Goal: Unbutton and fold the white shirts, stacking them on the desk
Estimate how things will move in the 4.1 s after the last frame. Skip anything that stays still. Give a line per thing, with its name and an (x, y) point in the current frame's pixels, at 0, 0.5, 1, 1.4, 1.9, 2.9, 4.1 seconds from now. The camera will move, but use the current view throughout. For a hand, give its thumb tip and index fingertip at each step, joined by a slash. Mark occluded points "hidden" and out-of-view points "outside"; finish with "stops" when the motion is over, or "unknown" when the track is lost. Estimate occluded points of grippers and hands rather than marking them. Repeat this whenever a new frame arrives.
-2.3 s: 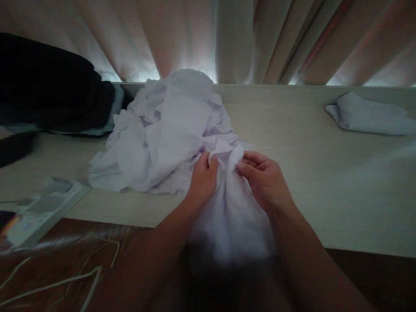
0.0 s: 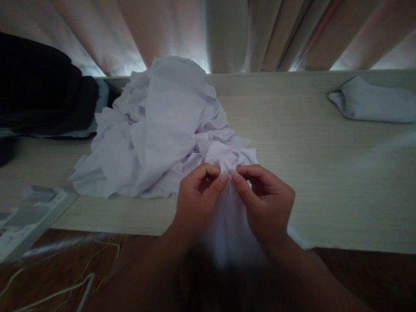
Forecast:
left hand: (227, 175)/(223, 186) (222, 171)/(223, 180) (224, 172)/(224, 180) (225, 173)/(224, 181) (226, 172)/(227, 177) (227, 175)/(233, 178) (234, 182)/(233, 183)
right hand: (235, 176)/(234, 174) (227, 175)/(225, 171) (235, 172)/(228, 170) (228, 176)/(226, 171) (225, 177)/(224, 170) (227, 176)/(227, 171) (232, 177)/(234, 174)

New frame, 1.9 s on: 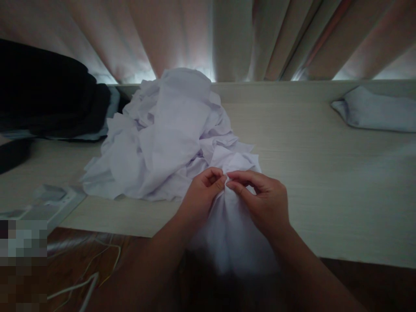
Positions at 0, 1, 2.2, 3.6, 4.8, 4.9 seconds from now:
left hand: (229, 177)/(230, 182) (230, 180)/(235, 184) (237, 188)/(235, 189) (227, 180)/(229, 190) (222, 176)/(213, 182) (221, 175)/(213, 181)
right hand: (228, 182)/(227, 176) (230, 181)/(230, 177) (235, 182)/(237, 180) (227, 186)/(233, 180) (229, 181)/(239, 193) (229, 181)/(237, 193)

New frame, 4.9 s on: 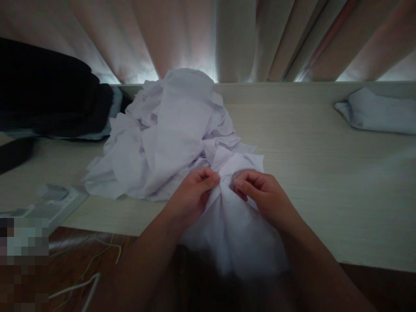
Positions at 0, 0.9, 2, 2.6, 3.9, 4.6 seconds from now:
left hand: (225, 177)/(216, 182) (226, 178)/(217, 183) (225, 180)/(219, 185) (221, 187)/(215, 194) (219, 164)/(222, 169) (216, 167)/(217, 175)
right hand: (232, 182)/(240, 194) (228, 182)/(233, 192) (232, 185)/(241, 193) (246, 183)/(249, 178) (256, 179)/(263, 145) (255, 182)/(263, 182)

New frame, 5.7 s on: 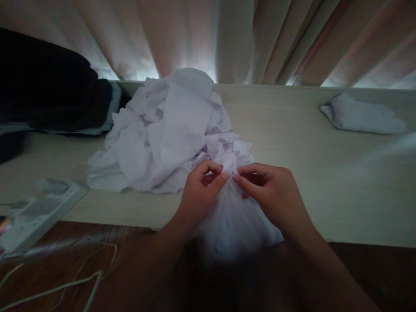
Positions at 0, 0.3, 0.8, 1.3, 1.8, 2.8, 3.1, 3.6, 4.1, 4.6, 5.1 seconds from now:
white button-up shirt: (234, 211) (234, 215) (235, 215) (241, 215) (242, 218) (240, 215) (241, 216) (241, 216) (243, 217) (243, 215) (242, 214)
left hand: (229, 174)/(224, 179) (233, 178)/(225, 185) (236, 179)/(234, 185) (240, 184)/(240, 191) (246, 183)/(248, 191) (242, 183)/(244, 194) (245, 184)/(246, 194) (244, 184)/(245, 195) (245, 190)/(244, 200) (245, 184)/(241, 192) (241, 181)/(238, 188)
right hand: (236, 178)/(234, 177) (237, 182)/(233, 178) (243, 184)/(236, 182) (247, 186)/(241, 185) (249, 186)/(243, 185) (247, 186)/(243, 184) (246, 188)/(242, 187) (251, 190)/(247, 189) (248, 194)/(247, 190) (245, 189)/(247, 186) (249, 189)/(254, 196)

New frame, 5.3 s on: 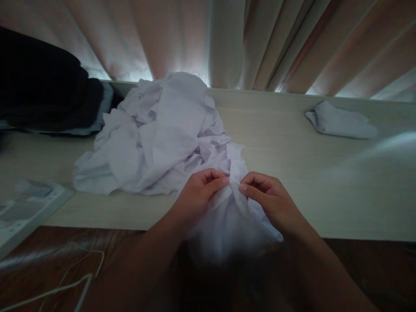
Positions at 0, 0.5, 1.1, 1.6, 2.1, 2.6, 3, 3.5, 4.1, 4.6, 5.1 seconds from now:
white button-up shirt: (231, 213) (240, 207) (237, 208) (236, 211) (240, 209) (236, 211) (234, 214) (233, 214) (234, 213) (234, 215) (230, 215)
left hand: (230, 180)/(229, 186) (229, 211)/(215, 215) (231, 178)/(231, 183) (227, 175)/(226, 178) (225, 172)/(223, 170) (236, 184)/(228, 186) (240, 190)/(231, 192) (234, 187)/(226, 200) (237, 183)/(230, 194) (236, 187)/(227, 195) (236, 189)/(229, 198)
right hand: (239, 187)/(243, 195) (275, 159)/(274, 167) (247, 159)/(244, 153) (264, 208)/(267, 209) (263, 188)/(262, 186) (250, 192)/(246, 180) (239, 194)/(239, 186) (240, 193)/(237, 185) (244, 190)/(236, 179) (240, 191)/(235, 185) (237, 190)/(230, 187)

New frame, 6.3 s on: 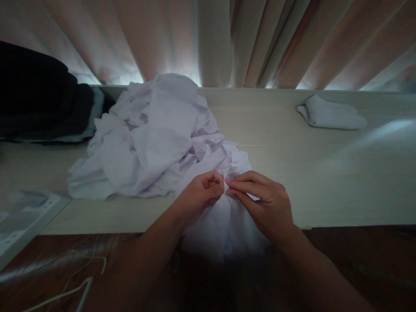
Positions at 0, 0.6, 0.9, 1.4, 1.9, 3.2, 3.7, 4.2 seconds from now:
right hand: (230, 189)/(222, 184) (227, 187)/(222, 184) (225, 187)/(220, 183) (226, 185)/(220, 180) (225, 183)/(222, 178) (221, 184)/(219, 179) stops

